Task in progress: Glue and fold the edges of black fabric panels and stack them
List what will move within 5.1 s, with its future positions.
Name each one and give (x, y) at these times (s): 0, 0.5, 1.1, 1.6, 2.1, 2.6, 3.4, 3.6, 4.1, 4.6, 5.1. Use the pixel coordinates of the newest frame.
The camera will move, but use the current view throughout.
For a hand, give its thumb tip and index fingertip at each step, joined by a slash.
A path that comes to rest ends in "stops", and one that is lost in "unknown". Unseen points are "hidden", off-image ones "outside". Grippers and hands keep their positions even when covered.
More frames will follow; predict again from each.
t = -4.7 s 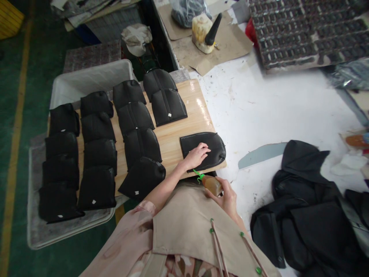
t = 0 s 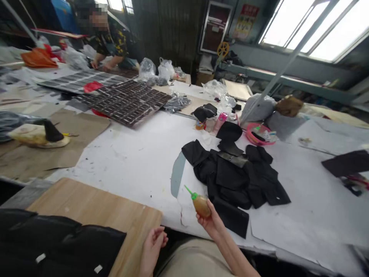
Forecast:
glue bottle with green nozzle: (201, 205) (236, 194) (239, 191) (229, 188) (207, 187) (203, 184) (198, 187) (199, 187) (198, 188) (210, 186) (205, 185)
black fabric panel with white sticker: (232, 218) (232, 218) (214, 204) (192, 198) (183, 203) (184, 199) (175, 190) (176, 190) (176, 192) (186, 200) (180, 201)
left hand: (166, 230)/(165, 231) (212, 211)/(210, 209) (190, 203)/(192, 200) (197, 214)/(197, 203) (200, 219)/(195, 206) (199, 207)/(196, 200) (149, 171)/(151, 170) (168, 184)/(170, 183) (173, 186)/(174, 186) (180, 179)/(179, 181) (178, 183)/(177, 182)
right hand: (205, 199)/(199, 203) (242, 192)/(234, 192) (245, 188)/(236, 188) (235, 185)/(226, 186) (214, 182)/(208, 184) (207, 178)/(200, 180) (202, 182)/(198, 183) (203, 182)/(198, 184) (203, 183)/(198, 184) (215, 180)/(207, 184) (208, 182)/(206, 182)

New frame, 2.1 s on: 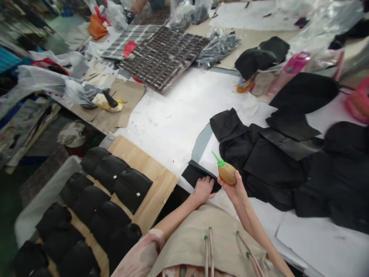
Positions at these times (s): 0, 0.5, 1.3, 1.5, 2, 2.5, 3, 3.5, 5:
glue bottle with green nozzle: (227, 172) (223, 167) (219, 168) (220, 168) (219, 168) (232, 171) (226, 169) (223, 161) (218, 158)
black fabric panel with white sticker: (200, 176) (203, 173) (191, 164) (193, 164) (196, 164) (198, 177) stops
left hand: (216, 195)/(213, 182) (216, 185)/(215, 177) (170, 141)/(173, 140) (186, 156)/(189, 156) (195, 158)/(196, 158) (197, 155)/(197, 157) (200, 157)/(199, 155) (213, 171)/(205, 154) (213, 171)/(204, 154)
right hand: (237, 170)/(230, 168) (229, 163)/(222, 161) (224, 164)/(221, 163) (225, 164)/(221, 164) (225, 165)/(220, 164) (241, 168)/(230, 168) (230, 167)/(229, 165) (220, 163)/(228, 156) (215, 159)/(220, 151)

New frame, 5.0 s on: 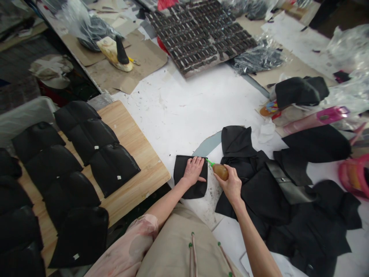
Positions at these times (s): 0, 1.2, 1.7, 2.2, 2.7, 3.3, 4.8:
glue bottle with green nozzle: (220, 172) (221, 188) (221, 183) (222, 185) (222, 195) (222, 202) (221, 214)
left hand: (206, 179)/(204, 159) (205, 179)/(204, 160) (204, 179)/(204, 160) (204, 179)/(204, 160) (204, 179)/(204, 160) (202, 194)/(201, 184) (199, 195)/(199, 189)
right hand: (218, 172)/(224, 165) (218, 190)/(224, 182) (217, 185)/(224, 177) (217, 185)/(224, 178) (218, 196)/(225, 188) (218, 202)/(225, 195) (217, 217)/(224, 207)

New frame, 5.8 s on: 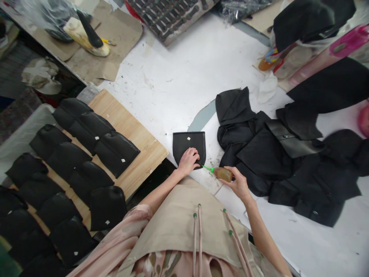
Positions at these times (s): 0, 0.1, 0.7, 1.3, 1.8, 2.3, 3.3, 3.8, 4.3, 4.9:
glue bottle with green nozzle: (223, 174) (223, 174) (241, 173) (226, 172) (224, 171) (222, 172) (221, 174) (217, 177) (218, 176) (215, 179)
left hand: (199, 166)/(198, 161) (199, 166)/(198, 161) (202, 157)/(198, 154) (203, 156)/(198, 152) (203, 156)/(198, 152) (203, 155)/(199, 152) (198, 167)/(199, 154) (197, 167)/(199, 154) (196, 168)/(198, 160) (189, 170)/(199, 159)
right hand: (221, 178)/(224, 168) (221, 177)/(224, 168) (252, 175)/(237, 167) (224, 174)/(231, 169) (220, 173)/(229, 168) (218, 173)/(227, 167) (217, 175)/(225, 169) (213, 179)/(221, 172) (214, 178)/(222, 171) (211, 181)/(219, 174)

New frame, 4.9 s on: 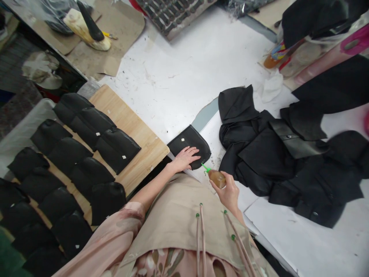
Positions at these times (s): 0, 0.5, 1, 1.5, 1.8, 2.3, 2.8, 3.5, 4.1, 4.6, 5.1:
glue bottle with green nozzle: (217, 178) (219, 174) (216, 178) (215, 178) (213, 180) (215, 178) (216, 179) (218, 178) (222, 177) (228, 175) (222, 176)
left hand: (190, 169)/(200, 158) (195, 165)/(202, 154) (197, 164)/(202, 154) (196, 163)/(202, 154) (196, 162)/(202, 154) (196, 162)/(202, 154) (195, 162)/(202, 154) (195, 161)/(203, 154) (196, 161)/(203, 153) (204, 154)/(206, 144) (201, 158)/(205, 146)
right hand: (212, 180)/(220, 173) (214, 176)/(223, 169) (212, 179)/(220, 172) (211, 180)/(218, 173) (208, 182)/(215, 175) (211, 181)/(217, 172) (212, 182)/(219, 173) (215, 181)/(221, 173) (221, 177)/(226, 173) (224, 178)/(233, 172) (218, 177)/(226, 171)

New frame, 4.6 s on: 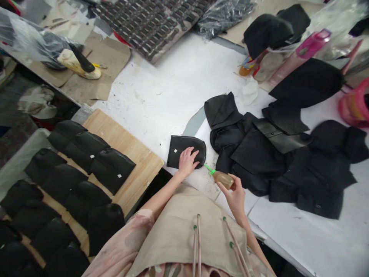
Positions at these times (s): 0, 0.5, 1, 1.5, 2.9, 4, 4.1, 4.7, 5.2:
glue bottle with green nozzle: (223, 179) (217, 180) (214, 179) (218, 177) (214, 181) (203, 182) (202, 181) (195, 182) (188, 181)
left hand: (198, 161)/(199, 151) (196, 165)/(198, 154) (198, 167)/(199, 154) (199, 165)/(198, 152) (197, 163)/(198, 152) (181, 157)/(185, 154) (177, 162)/(181, 157) (170, 169)/(172, 163) (170, 168)/(173, 163)
right hand: (219, 182)/(228, 175) (213, 183)/(221, 175) (211, 181)/(218, 173) (215, 179)/(222, 172) (209, 183)/(217, 175) (200, 184)/(206, 175) (199, 184)/(204, 174) (191, 185)/(197, 174) (187, 184)/(189, 175)

